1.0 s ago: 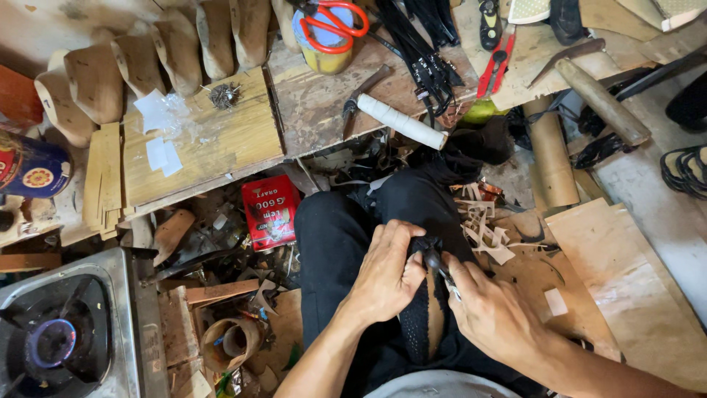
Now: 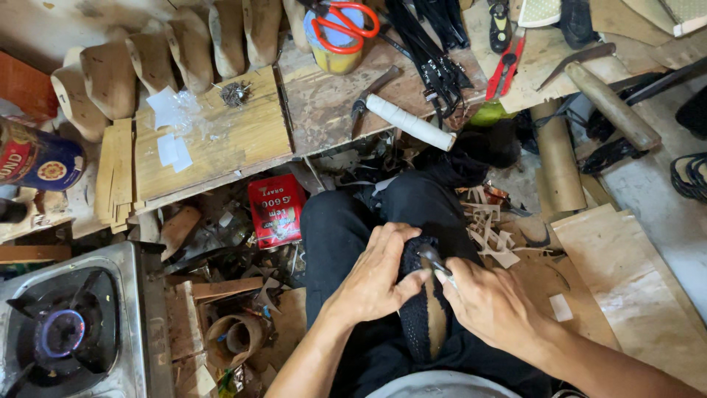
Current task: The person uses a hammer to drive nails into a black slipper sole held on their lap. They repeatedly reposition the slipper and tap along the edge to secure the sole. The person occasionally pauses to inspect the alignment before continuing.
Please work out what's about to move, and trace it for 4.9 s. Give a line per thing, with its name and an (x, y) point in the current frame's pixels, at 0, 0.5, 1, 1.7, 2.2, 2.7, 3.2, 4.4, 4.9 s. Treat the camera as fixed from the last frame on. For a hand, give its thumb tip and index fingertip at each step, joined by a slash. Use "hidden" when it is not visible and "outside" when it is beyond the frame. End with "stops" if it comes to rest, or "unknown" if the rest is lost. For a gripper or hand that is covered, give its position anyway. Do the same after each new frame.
black knit slipper with tan sole: (423, 303) (416, 297) (416, 285) (421, 293) (369, 254) (380, 273) (383, 288) (377, 256) (404, 227)
lasting pliers with white-wrapped handles: (442, 272) (441, 264) (474, 301) (429, 268) (395, 252) (403, 257) (386, 275) (461, 331) (466, 311)
left hand: (423, 278)/(414, 233) (391, 233)/(404, 223) (384, 219)/(403, 224) (383, 220)/(400, 221) (348, 238)/(340, 213) (362, 264)/(355, 237) (361, 268)/(357, 240) (309, 267)/(318, 246) (331, 240)/(342, 225)
right hand: (448, 283)/(454, 273) (443, 279)/(449, 275) (449, 294)/(451, 283) (429, 272)/(440, 268) (391, 265)/(395, 263) (413, 275)/(396, 252) (398, 291)/(386, 253) (456, 344)/(443, 319) (353, 246)/(344, 232)

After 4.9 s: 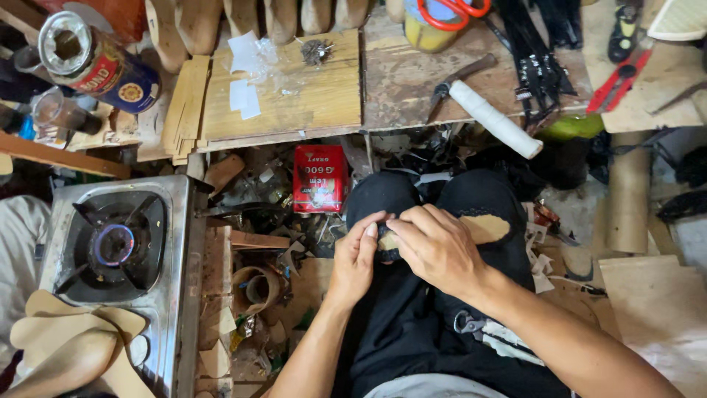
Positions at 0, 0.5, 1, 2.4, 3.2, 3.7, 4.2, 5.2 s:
black knit slipper with tan sole: (455, 232) (448, 229) (439, 229) (425, 214) (430, 205) (426, 209) (426, 211) (420, 208)
hammer with white-wrapped handle: (486, 113) (486, 113) (486, 113) (474, 108) (462, 258) (479, 270) (449, 252) (428, 245)
left hand: (373, 226)/(386, 213) (372, 227)/(383, 220) (392, 263)/(383, 222) (388, 244)/(381, 210) (387, 238)/(378, 203) (384, 240)/(374, 201) (387, 240)/(367, 195) (388, 233)/(363, 191)
right hand: (397, 239)/(391, 222) (389, 245)/(385, 234) (394, 246)/(393, 230) (460, 128)/(471, 92) (435, 267)/(440, 256) (434, 266)/(436, 250) (430, 271)/(432, 244) (414, 263)/(412, 239)

